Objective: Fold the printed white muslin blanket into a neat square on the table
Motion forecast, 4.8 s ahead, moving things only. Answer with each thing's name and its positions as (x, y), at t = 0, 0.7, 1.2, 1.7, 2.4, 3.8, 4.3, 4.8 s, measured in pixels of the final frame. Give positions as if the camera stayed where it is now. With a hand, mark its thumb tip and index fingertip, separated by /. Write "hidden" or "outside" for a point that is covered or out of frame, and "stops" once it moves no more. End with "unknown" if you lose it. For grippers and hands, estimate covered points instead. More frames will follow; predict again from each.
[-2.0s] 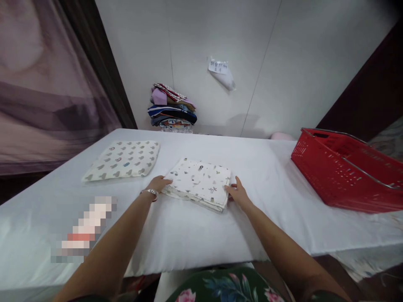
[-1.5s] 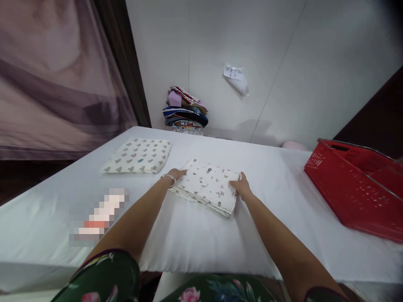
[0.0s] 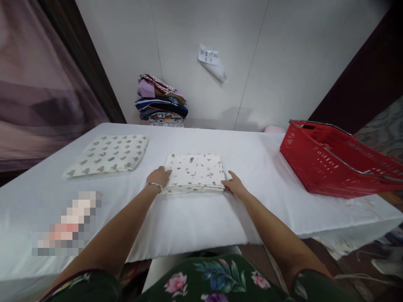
right hand: (222, 180)/(229, 171) (219, 180)/(223, 180) (224, 179)/(225, 182) (223, 179)/(225, 182) (207, 176)/(210, 165) (218, 179)/(223, 170) (216, 175)/(221, 172) (223, 169)/(230, 162)

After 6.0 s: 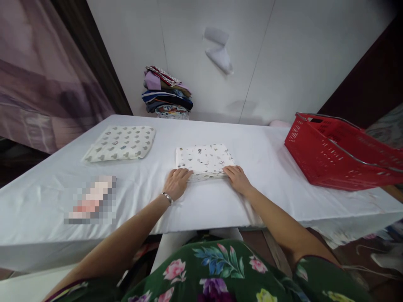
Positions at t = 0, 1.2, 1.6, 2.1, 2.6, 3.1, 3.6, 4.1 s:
left hand: (185, 181)/(193, 172) (197, 180)/(194, 168) (184, 168)/(185, 164) (178, 153)/(179, 156) (179, 153)/(177, 149) (177, 151)/(179, 147) (175, 150)/(177, 150) (188, 158)/(185, 152)
right hand: (232, 177)/(222, 170) (214, 174)/(214, 164) (215, 166)/(214, 163) (215, 156)/(218, 151) stops

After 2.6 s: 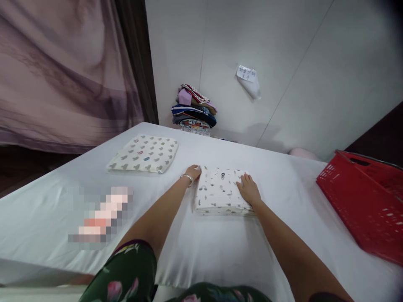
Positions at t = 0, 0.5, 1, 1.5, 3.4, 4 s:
left hand: (200, 172)/(198, 167) (198, 170)/(200, 166) (196, 168)/(198, 168) (210, 181)/(206, 172) (187, 181)/(179, 174) (237, 225)/(238, 216)
right hand: (238, 183)/(241, 177) (238, 183)/(241, 177) (238, 184)/(241, 177) (238, 183)/(240, 176) (243, 206)/(239, 201) (245, 216)/(238, 210)

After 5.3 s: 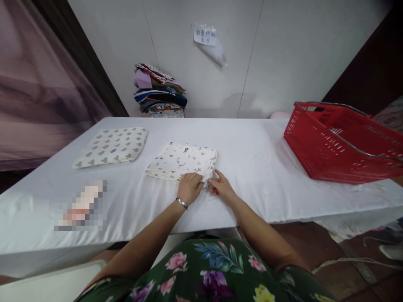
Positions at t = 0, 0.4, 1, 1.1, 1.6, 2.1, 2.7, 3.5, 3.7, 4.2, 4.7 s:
left hand: (200, 183)/(203, 180) (200, 185)/(205, 182) (202, 186)/(205, 182) (202, 185)/(205, 182) (200, 183)/(204, 181) (201, 185)/(205, 182) (206, 189)/(205, 182) (201, 186)/(202, 184) (204, 187)/(204, 186) (197, 186)/(202, 179) (187, 183)/(194, 178)

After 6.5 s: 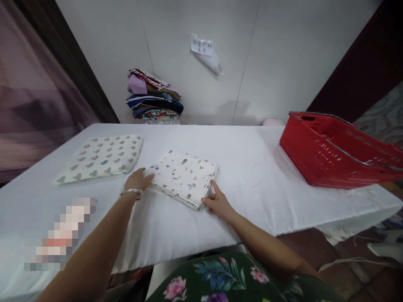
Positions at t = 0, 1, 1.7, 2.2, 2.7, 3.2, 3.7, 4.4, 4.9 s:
left hand: (152, 174)/(145, 169) (212, 167)/(213, 165) (218, 162)/(215, 163) (218, 168)/(217, 168) (198, 177)/(192, 168) (195, 180)/(188, 172) (202, 191)/(199, 180) (178, 178)/(171, 171) (162, 174)/(157, 169)
right hand: (203, 201)/(212, 181) (218, 170)/(216, 168) (219, 169)/(215, 167) (220, 170)/(217, 163) (220, 170)/(216, 166) (223, 171)/(219, 168) (213, 179)/(213, 170) (199, 187)/(202, 175) (191, 196)/(192, 182)

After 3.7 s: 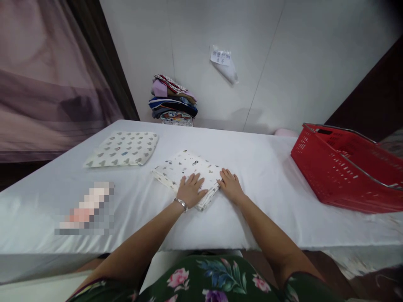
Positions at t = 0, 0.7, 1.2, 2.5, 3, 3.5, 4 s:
white muslin blanket with small prints: (190, 176) (191, 178) (191, 177) (191, 168) (189, 165) stops
left hand: (207, 190)/(204, 180) (186, 175)/(180, 168) (172, 170)/(168, 165) (166, 150)/(160, 149) (175, 186)/(176, 186) (186, 193)/(188, 192) (192, 191)/(189, 193)
right hand: (219, 181)/(219, 172) (204, 186)/(208, 175) (196, 193)/(198, 181) (212, 159)/(217, 160) (206, 188)/(202, 180) (199, 186)/(193, 180) (195, 181)/(193, 185)

